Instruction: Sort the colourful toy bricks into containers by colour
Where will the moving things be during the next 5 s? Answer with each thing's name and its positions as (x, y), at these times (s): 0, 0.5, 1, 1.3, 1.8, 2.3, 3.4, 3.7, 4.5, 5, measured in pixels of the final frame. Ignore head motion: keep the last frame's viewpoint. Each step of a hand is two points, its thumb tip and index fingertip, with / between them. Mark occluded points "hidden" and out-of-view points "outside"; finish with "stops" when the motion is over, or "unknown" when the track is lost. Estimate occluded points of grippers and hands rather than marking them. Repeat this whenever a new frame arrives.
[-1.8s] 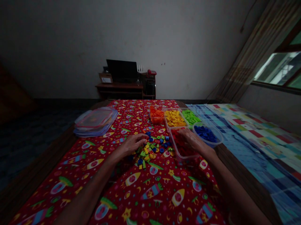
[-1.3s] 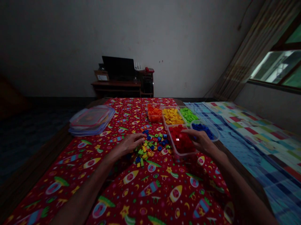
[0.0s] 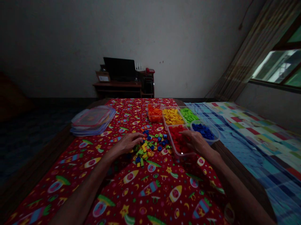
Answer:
small blue toy brick: hidden hidden hidden hidden hidden hidden (139, 134) (142, 133) (205, 125) hidden
left hand: (143, 139)/(145, 138) (142, 136)/(145, 135) (144, 137)/(143, 136) (147, 132)/(146, 127) (140, 130)/(141, 129) (124, 142)/(128, 138) (141, 136)/(141, 134) (145, 136)/(145, 132) (134, 132)/(136, 132) (143, 143)/(145, 141)
right hand: (185, 141)/(178, 137) (170, 136)/(165, 135) (155, 142)/(150, 140) (152, 135)/(149, 129) (170, 126)/(168, 123) (174, 124)/(173, 121) (157, 142)/(151, 140) (147, 143)/(142, 136) (204, 127)/(205, 124) (160, 136)/(156, 137)

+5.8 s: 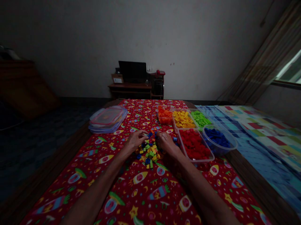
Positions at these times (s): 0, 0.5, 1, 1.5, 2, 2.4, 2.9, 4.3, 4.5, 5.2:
small bunch of blue toy bricks: (156, 134) (153, 135) (217, 125) hidden hidden hidden hidden hidden hidden hidden
left hand: (148, 137)/(148, 136) (151, 136)/(151, 135) (140, 138)/(142, 136) (139, 149)/(140, 147) (139, 143)/(138, 143) (141, 140)/(142, 140) (139, 137)/(141, 137) (140, 143)/(141, 142) (142, 142)/(142, 142) (147, 147)/(148, 147)
right hand: (159, 139)/(156, 137) (155, 139)/(152, 134) (212, 127)/(213, 124) (179, 133)/(176, 134) (154, 130)/(153, 128) (155, 131)/(155, 130) (152, 140)/(153, 140) (154, 144)/(152, 144) (157, 143)/(154, 143) (155, 149)/(155, 147)

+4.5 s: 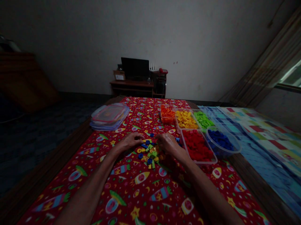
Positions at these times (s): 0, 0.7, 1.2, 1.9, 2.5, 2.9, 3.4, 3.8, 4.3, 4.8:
small green toy brick: hidden (152, 143) (153, 140) (189, 121) (200, 114) hidden hidden hidden hidden hidden
left hand: (144, 141)/(144, 141) (149, 146)/(150, 146) (150, 141)/(149, 142) (153, 137)/(151, 137) (153, 138)/(151, 138) (149, 138)/(150, 135) (150, 145)/(154, 141) (151, 141)/(153, 137) (150, 139)/(150, 136) (154, 136)/(152, 129)
right hand: (160, 143)/(157, 143) (157, 149)/(157, 147) (156, 145)/(157, 141) (187, 124)/(186, 120) (198, 113)/(195, 111) (163, 143)/(161, 142) (160, 142)/(160, 143) (158, 142)/(157, 141) (154, 142)/(154, 142) (154, 143)/(150, 140)

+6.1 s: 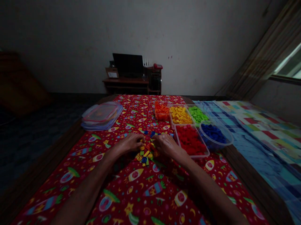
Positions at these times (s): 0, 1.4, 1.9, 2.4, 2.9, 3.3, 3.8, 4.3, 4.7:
small yellow toy brick: (142, 148) (174, 108) hidden hidden hidden hidden hidden hidden hidden
small yellow toy brick: hidden hidden hidden hidden (137, 153) (139, 152) (140, 150) (161, 125) hidden
left hand: (142, 144)/(142, 146) (176, 111)/(176, 107) (133, 145)/(133, 137) (135, 148)/(138, 147) (135, 153)/(134, 152) (139, 150)/(139, 152) (140, 151)/(140, 151) (161, 127)/(161, 128) unknown

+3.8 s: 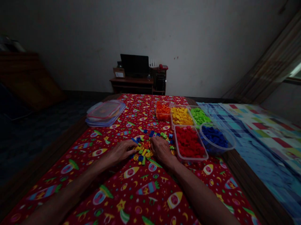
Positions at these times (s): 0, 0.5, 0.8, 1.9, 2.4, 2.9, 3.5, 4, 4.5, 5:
small yellow toy brick: (137, 148) (160, 125) hidden hidden hidden hidden hidden hidden hidden hidden
small yellow toy brick: hidden hidden hidden hidden hidden (141, 153) (173, 121) hidden hidden hidden
left hand: (138, 149)/(138, 150) (160, 127)/(160, 128) unknown
right hand: (152, 143)/(151, 144) (152, 143)/(151, 143) (152, 145)/(151, 143) (153, 142)/(152, 143) (153, 143)/(153, 144) (153, 143)/(152, 144) (153, 143)/(152, 143) (153, 142)/(151, 143) (153, 142)/(152, 144) (142, 150)/(137, 146)

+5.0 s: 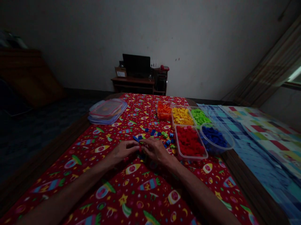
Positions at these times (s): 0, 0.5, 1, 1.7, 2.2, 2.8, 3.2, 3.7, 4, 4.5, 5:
small yellow toy brick: hidden hidden hidden hidden hidden (147, 136) (172, 113) hidden hidden hidden hidden
left hand: (140, 148)/(140, 150) (143, 141)/(141, 146) (138, 151)/(141, 149) (150, 154)/(151, 151) (156, 155)/(157, 157) (150, 138)/(150, 134) (173, 116)/(173, 113) (152, 128)/(154, 128) (143, 142)/(144, 143) (147, 151)/(147, 150) (148, 148)/(145, 150)
right hand: (143, 147)/(139, 143) (159, 137)/(156, 137) (190, 126)/(187, 125) (160, 144)/(159, 146) (164, 140)/(162, 139) (161, 142)/(160, 142) (159, 144)/(157, 140) (160, 142)/(157, 138) (161, 144)/(158, 137) (157, 145)/(154, 143) (158, 148)/(153, 143)

